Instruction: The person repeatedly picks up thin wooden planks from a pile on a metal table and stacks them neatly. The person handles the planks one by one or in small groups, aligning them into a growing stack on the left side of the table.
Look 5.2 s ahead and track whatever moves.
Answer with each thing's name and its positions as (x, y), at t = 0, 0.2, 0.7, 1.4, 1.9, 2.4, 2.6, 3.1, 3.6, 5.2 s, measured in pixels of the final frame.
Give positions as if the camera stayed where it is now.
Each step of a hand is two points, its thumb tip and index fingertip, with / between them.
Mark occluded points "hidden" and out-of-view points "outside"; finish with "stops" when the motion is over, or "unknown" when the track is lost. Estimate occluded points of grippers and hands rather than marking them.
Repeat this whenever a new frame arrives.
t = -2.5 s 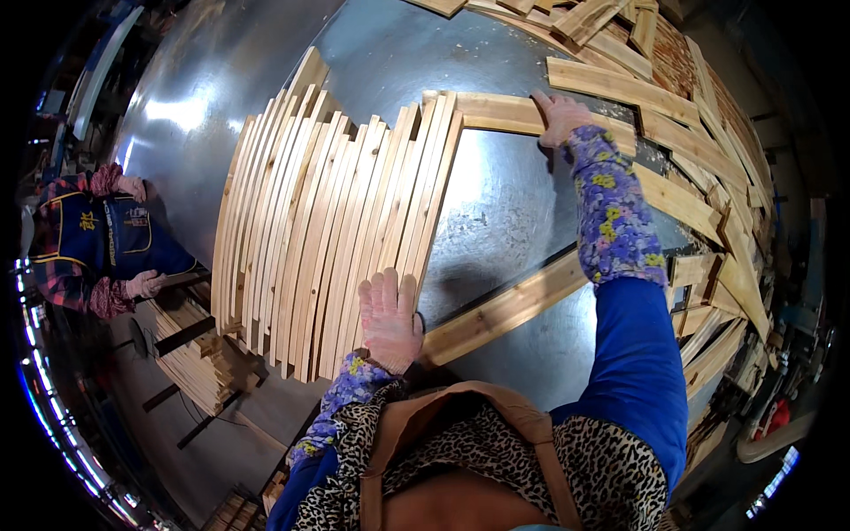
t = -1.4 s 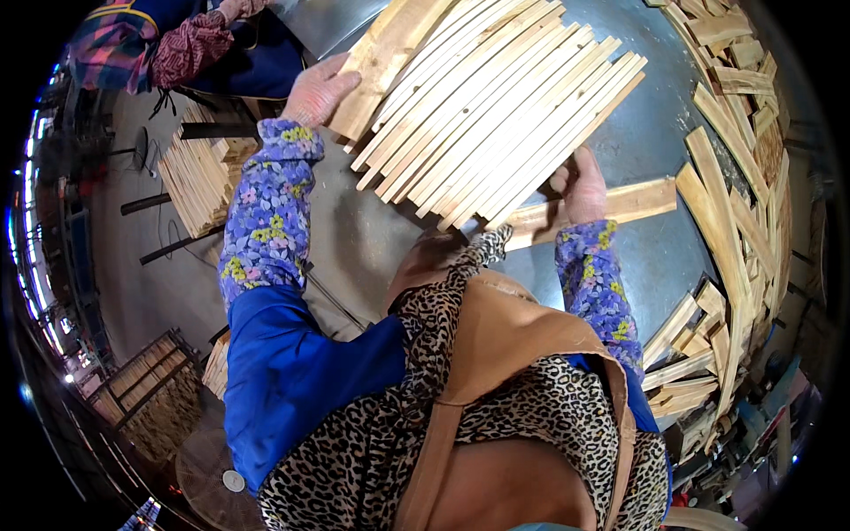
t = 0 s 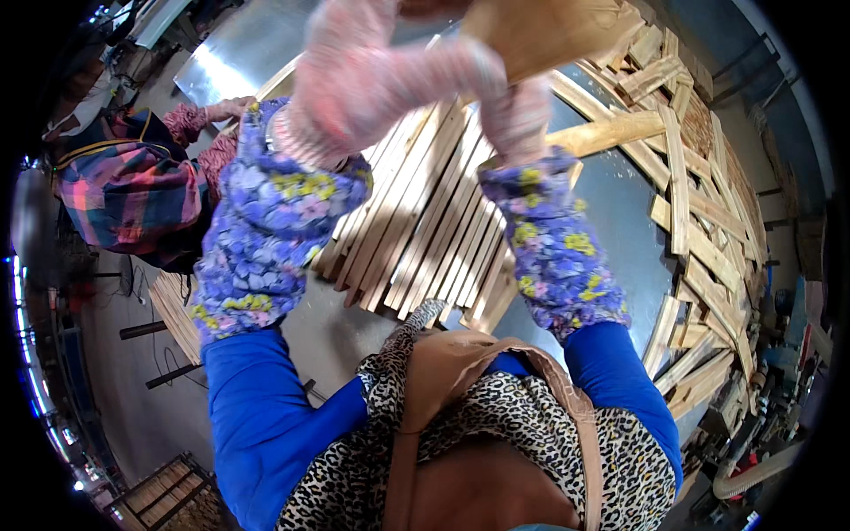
large bundle of wooden planks: (418, 212) (418, 212) (418, 212) (414, 182) (425, 173) (434, 185) (460, 213) (472, 210) (475, 44) (349, 122)
curved pale wooden plank: (545, 33) (537, 48) (293, 98) (283, 118) (283, 118) (283, 118) (283, 118) hidden hidden hidden
knotted wooden plank: (511, 265) (511, 265) (527, 239) (523, 202) (523, 202) (524, 203) (556, 214) (571, 201) hidden (410, 104)
wide yellowish wooden plank: (600, 135) (600, 135) (600, 135) (600, 135) (615, 145) (508, 132) stops
left hand: (472, 103)/outside (449, 148)/(448, 76) (293, 141)/(273, 114) (310, 152)/(300, 161) (325, 163)/(311, 167) (341, 160)/(338, 162) (359, 210)/(362, 217) (363, 171)/(387, 174) (285, 15)/outside (307, 122)/(290, 122)
right hand: (467, 55)/(483, 27) (548, 48)/(521, 44) (534, 219)/(556, 221) (540, 167)/(554, 173) (625, 153)/(611, 144) (515, 218)/(524, 212) (562, 198)/(553, 195) (578, 185)/(558, 184) (676, 86)/(634, 60) (433, 139)/(445, 146)

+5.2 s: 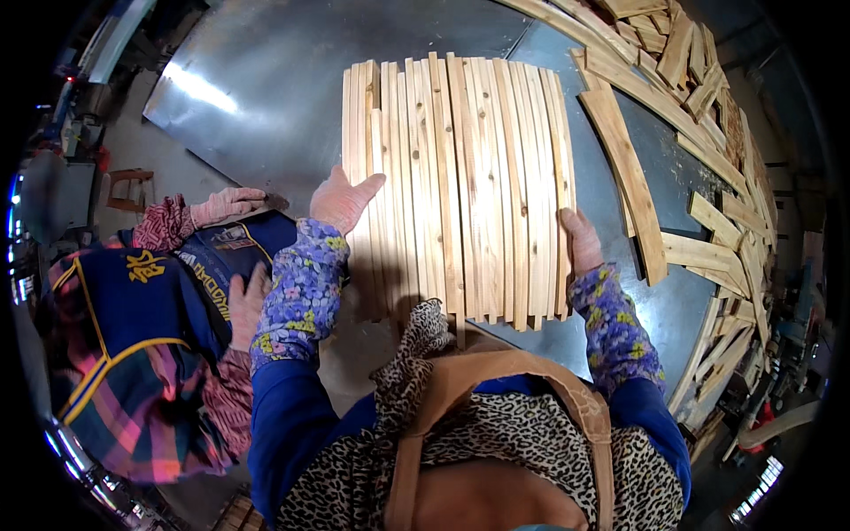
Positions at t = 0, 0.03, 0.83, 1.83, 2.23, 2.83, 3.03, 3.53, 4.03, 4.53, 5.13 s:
large bundle of wooden planks: (458, 189) (459, 190) (435, 174) (353, 145) (217, 79) stops
knotted wooden plank: (564, 189) (564, 187) (490, 193) (435, 181) (444, 178) (444, 178) (444, 178) hidden hidden hidden hidden
wide yellowish wooden plank: (630, 179) (630, 179) (630, 179) (630, 179) (630, 179) (630, 179) (630, 179) (634, 202) (566, 209) (561, 202) (567, 180)
curved golden wooden plank: hidden hidden hidden (311, 118) (312, 111) (326, 109) (273, 143) (478, 203) (479, 220) stops
pair of long wooden planks: hidden hidden hidden hidden hidden (572, 89) (572, 89) (572, 89) (572, 89) (582, 183) (559, 194)
pale knotted wooden plank: hidden hidden hidden hidden hidden hidden hidden (700, 266) (700, 266) (700, 266) (627, 263)
left hand: (380, 180)/(342, 174) (380, 183)/(343, 175) (333, 119)/(318, 106) (272, 234)/(263, 238) (240, 214)/(258, 223) (271, 199)/(259, 196) (197, 255)/(193, 243) (392, 304)/(379, 289) (557, 255)/(548, 241) (545, 259)/(527, 238) (558, 251)/(527, 220)
right hand: (564, 208)/(557, 197) (565, 207)/(554, 197) (514, 195)/(504, 193) (451, 176)/(449, 183) (458, 178)/(458, 185) (450, 171)/(447, 164) (442, 173)/(435, 163) (589, 201)/(609, 169) (636, 163)/(647, 139) (595, 206)/(594, 189) (611, 301)/(615, 262)

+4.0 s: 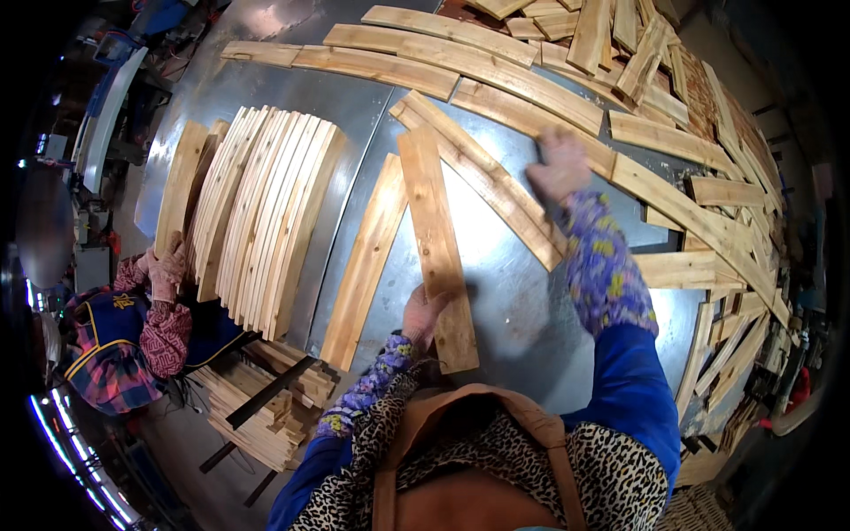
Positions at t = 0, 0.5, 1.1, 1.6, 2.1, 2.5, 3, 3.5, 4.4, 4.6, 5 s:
wide yellowish wooden plank: (438, 247) (420, 242) (415, 218) (458, 193) (459, 221) (460, 217) (457, 210) (457, 211) (458, 244) (470, 258) (482, 237)
pair of long wooden planks: (483, 175) (467, 216) (450, 233) (475, 211) (460, 234) (464, 231) (462, 231) (462, 233) (459, 248) (469, 261) (466, 238)
pale knotted wooden plank: (677, 271) (677, 271) (579, 288) (539, 176) (469, 235) (467, 239) (469, 238) (467, 240) (463, 240) (473, 257) (487, 257)
tan wooden plank: hidden hidden (654, 336) (654, 336) (655, 251) (509, 251) (487, 228) (486, 228) (498, 353) (503, 347) (533, 289)
long curved wooden plank: (471, 64) (471, 64) (471, 64) (471, 64) (471, 64) (471, 64) (437, 55) (442, 58) (476, 276) (488, 287) (478, 259)
light wooden plank: hidden (618, 310) (618, 310) (618, 310) (618, 310) (618, 310) (618, 310) (618, 310) (606, 326) (492, 293) (496, 273)
left hand: (449, 296)/(445, 282) (430, 302)/(414, 283) (438, 292)/(414, 265) (463, 298)/(444, 277) (458, 328)/(433, 286) (475, 333)/(437, 293) (470, 333)/(442, 300) (467, 331)/(440, 299) (470, 337)/(441, 285) (471, 348)/(443, 298) (472, 348)/(450, 301)
right hand: (528, 174)/(541, 142) (462, 237)/(481, 217) (540, 336)/(536, 292) (560, 263)/(570, 204) (601, 237)/(609, 211) (494, 264)/(496, 261) (520, 103)/(525, 66) (517, 115)/(524, 82) (571, 338)/(603, 331) (479, 348)/(501, 319) (680, 295)/(692, 303)

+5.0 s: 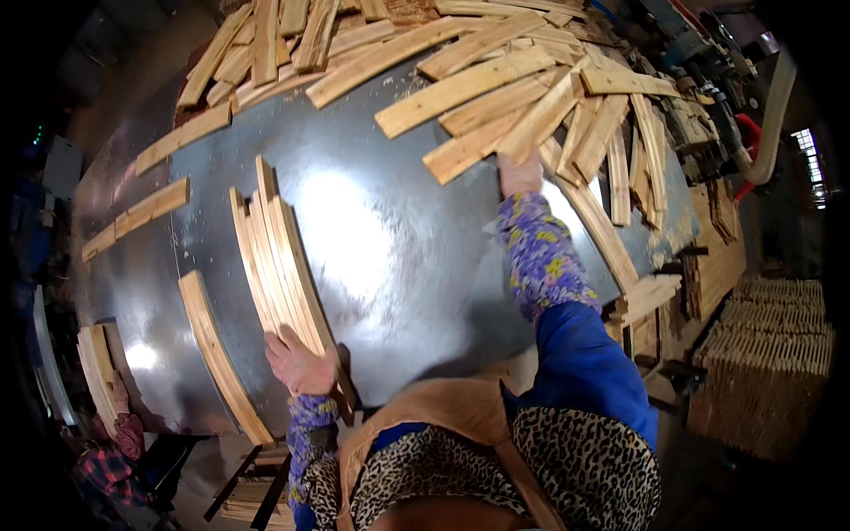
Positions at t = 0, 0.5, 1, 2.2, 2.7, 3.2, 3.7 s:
wide yellowish wooden plank: (248, 265) (259, 255) (269, 264) (251, 276) (247, 273) stops
pair of long wooden planks: (263, 272) (275, 268) (284, 271) hidden hidden hidden hidden
pale knotted wooden plank: (271, 275) (284, 271) (293, 269) hidden hidden hidden hidden
tan wooden plank: (279, 275) (302, 259) (299, 254) hidden hidden hidden hidden
long curved wooden plank: (290, 279) (309, 265) (308, 256) hidden hidden hidden hidden
light wooden plank: (301, 279) (320, 268) (319, 260) hidden hidden hidden hidden
flat tan wooden plank: (545, 114) (476, 166) (329, 251) (299, 251) (301, 265) (311, 276) (315, 288)
yellowish knotted wooden plank: (465, 89) (465, 89) (456, 89) (321, 261) (312, 268) (319, 276) (324, 286)
long arched wooden plank: (385, 57) (385, 57) (385, 57) (341, 117) (322, 247) (326, 250) (342, 280)
short pale wooden plank: (627, 82) (627, 82) (627, 82) (627, 82) (627, 82) (540, 115) (554, 178)
left hand: (332, 348)/(281, 325) (351, 338)/(300, 318) (367, 332)/(308, 319) (351, 340)/(286, 332) (335, 331)/(284, 327) (330, 321)/(280, 318) (326, 317)/(281, 315)
right hand: (495, 156)/(524, 152) (435, 239)/(446, 209) (421, 124)/(399, 99) (309, 160)/(298, 138) (374, 161)/(377, 136) (474, 160)/(483, 129) (457, 225)/(469, 194)

